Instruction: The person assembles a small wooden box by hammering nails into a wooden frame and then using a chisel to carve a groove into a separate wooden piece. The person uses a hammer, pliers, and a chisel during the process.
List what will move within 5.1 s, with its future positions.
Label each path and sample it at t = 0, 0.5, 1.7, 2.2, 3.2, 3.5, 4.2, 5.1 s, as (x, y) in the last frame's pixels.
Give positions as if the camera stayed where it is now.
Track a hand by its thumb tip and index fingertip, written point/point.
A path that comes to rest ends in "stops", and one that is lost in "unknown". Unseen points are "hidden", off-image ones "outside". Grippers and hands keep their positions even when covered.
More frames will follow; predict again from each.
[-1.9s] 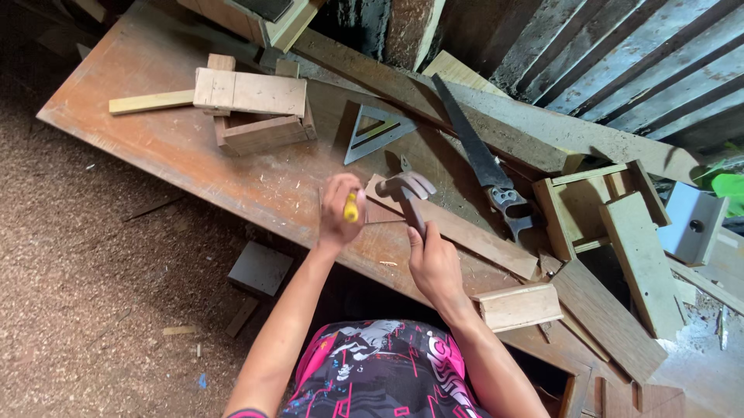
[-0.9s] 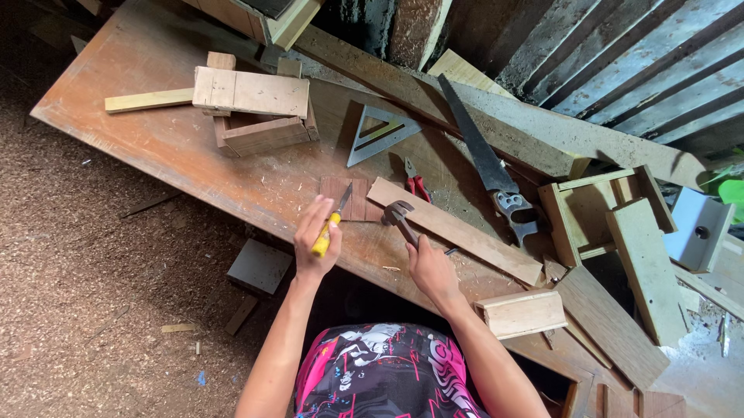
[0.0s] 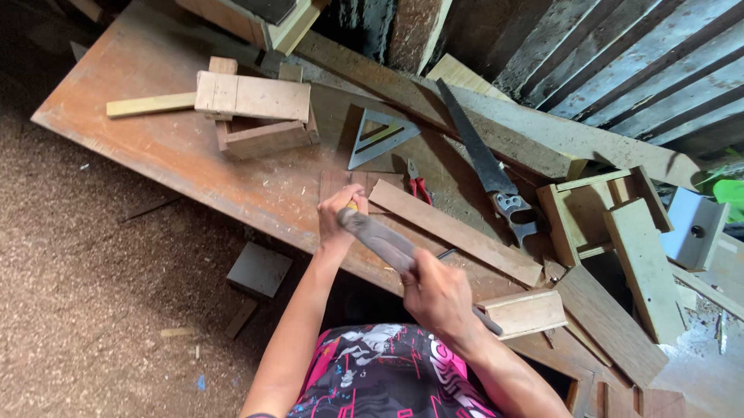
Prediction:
claw hammer: (389, 246) (412, 230) (444, 215) (441, 215) (429, 141) (408, 163) (432, 146) (406, 193)
yellow-handled chisel: (351, 208) (340, 201) (335, 190) (340, 187) (364, 189) (366, 191) stops
left hand: (358, 197)/(361, 190) (349, 190)/(354, 188) (348, 168)/(347, 189) (358, 172)/(353, 193) (385, 183)/(370, 197) (386, 184)/(373, 198) (386, 183)/(371, 197) (383, 190)/(381, 192)
right hand: (406, 271)/(409, 259) (415, 260)/(423, 257) (447, 235)/(459, 243) (444, 235)/(458, 245) (432, 183)/(442, 181) (420, 188)/(435, 186) (445, 183)/(455, 181) (418, 217)/(435, 212)

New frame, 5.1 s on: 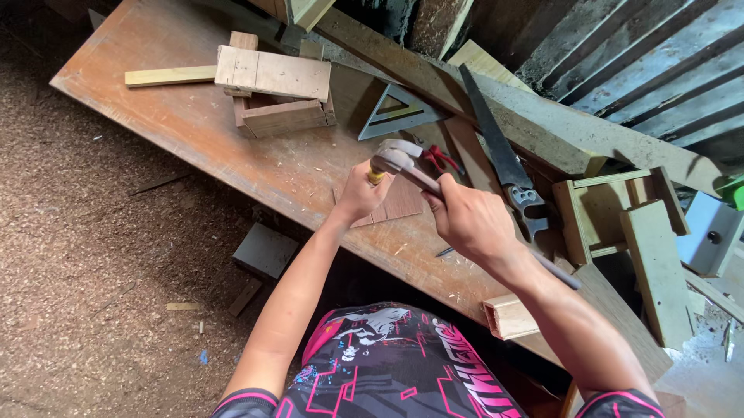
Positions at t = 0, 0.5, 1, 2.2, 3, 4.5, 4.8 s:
claw hammer: (416, 174) (429, 205) (427, 209) (423, 184) (435, 182) (544, 216) (444, 232)
yellow-handled chisel: (375, 178) (333, 178) (351, 190) (379, 189) (377, 188) (405, 209) (383, 204)
left hand: (393, 171)/(390, 173) (340, 152)/(337, 171) (371, 174)/(363, 194) (401, 178)/(395, 182) (396, 180)/(391, 183) (422, 199)/(403, 209) (420, 201)/(403, 210)
right hand: (428, 198)/(444, 195) (439, 221)/(453, 224) (437, 224)/(450, 228) (438, 202)/(455, 201) (444, 207)/(454, 215) (523, 245)/(525, 237) (453, 257)/(464, 254)

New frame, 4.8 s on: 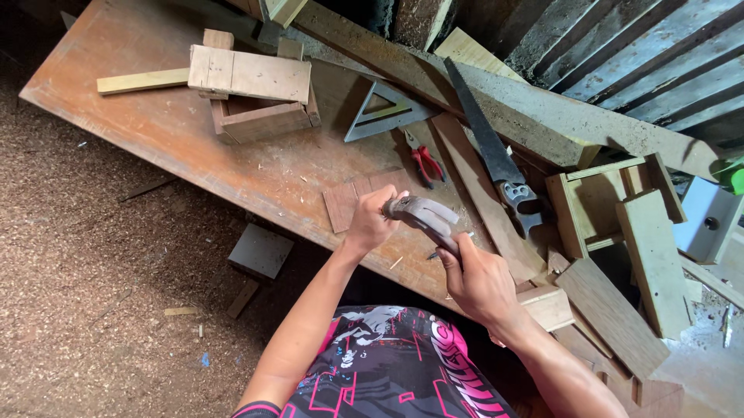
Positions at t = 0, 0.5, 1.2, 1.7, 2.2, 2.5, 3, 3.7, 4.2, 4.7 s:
claw hammer: (432, 225) (419, 203) (418, 208) (444, 198) (407, 226) (443, 228) (484, 240) (419, 201) stops
yellow-handled chisel: (369, 200) (333, 193) (328, 204) (371, 207) (371, 194) (374, 195) (373, 191) (328, 195) (311, 200) (327, 205)
left hand: (407, 195)/(390, 205) (349, 175)/(346, 194) (340, 186)/(343, 200) (386, 187)/(375, 199) (386, 177)/(372, 192) (388, 176)/(373, 190) (387, 173)/(375, 189) (342, 175)/(343, 183) (301, 184)/(313, 191) (324, 191)/(328, 198)
right hand: (443, 251)/(454, 247) (427, 220)/(441, 223) (425, 228)/(439, 229) (443, 226)/(450, 224) (421, 254)/(432, 245) (426, 246)/(435, 237) (448, 253)/(451, 238) (426, 222)/(439, 225) stops

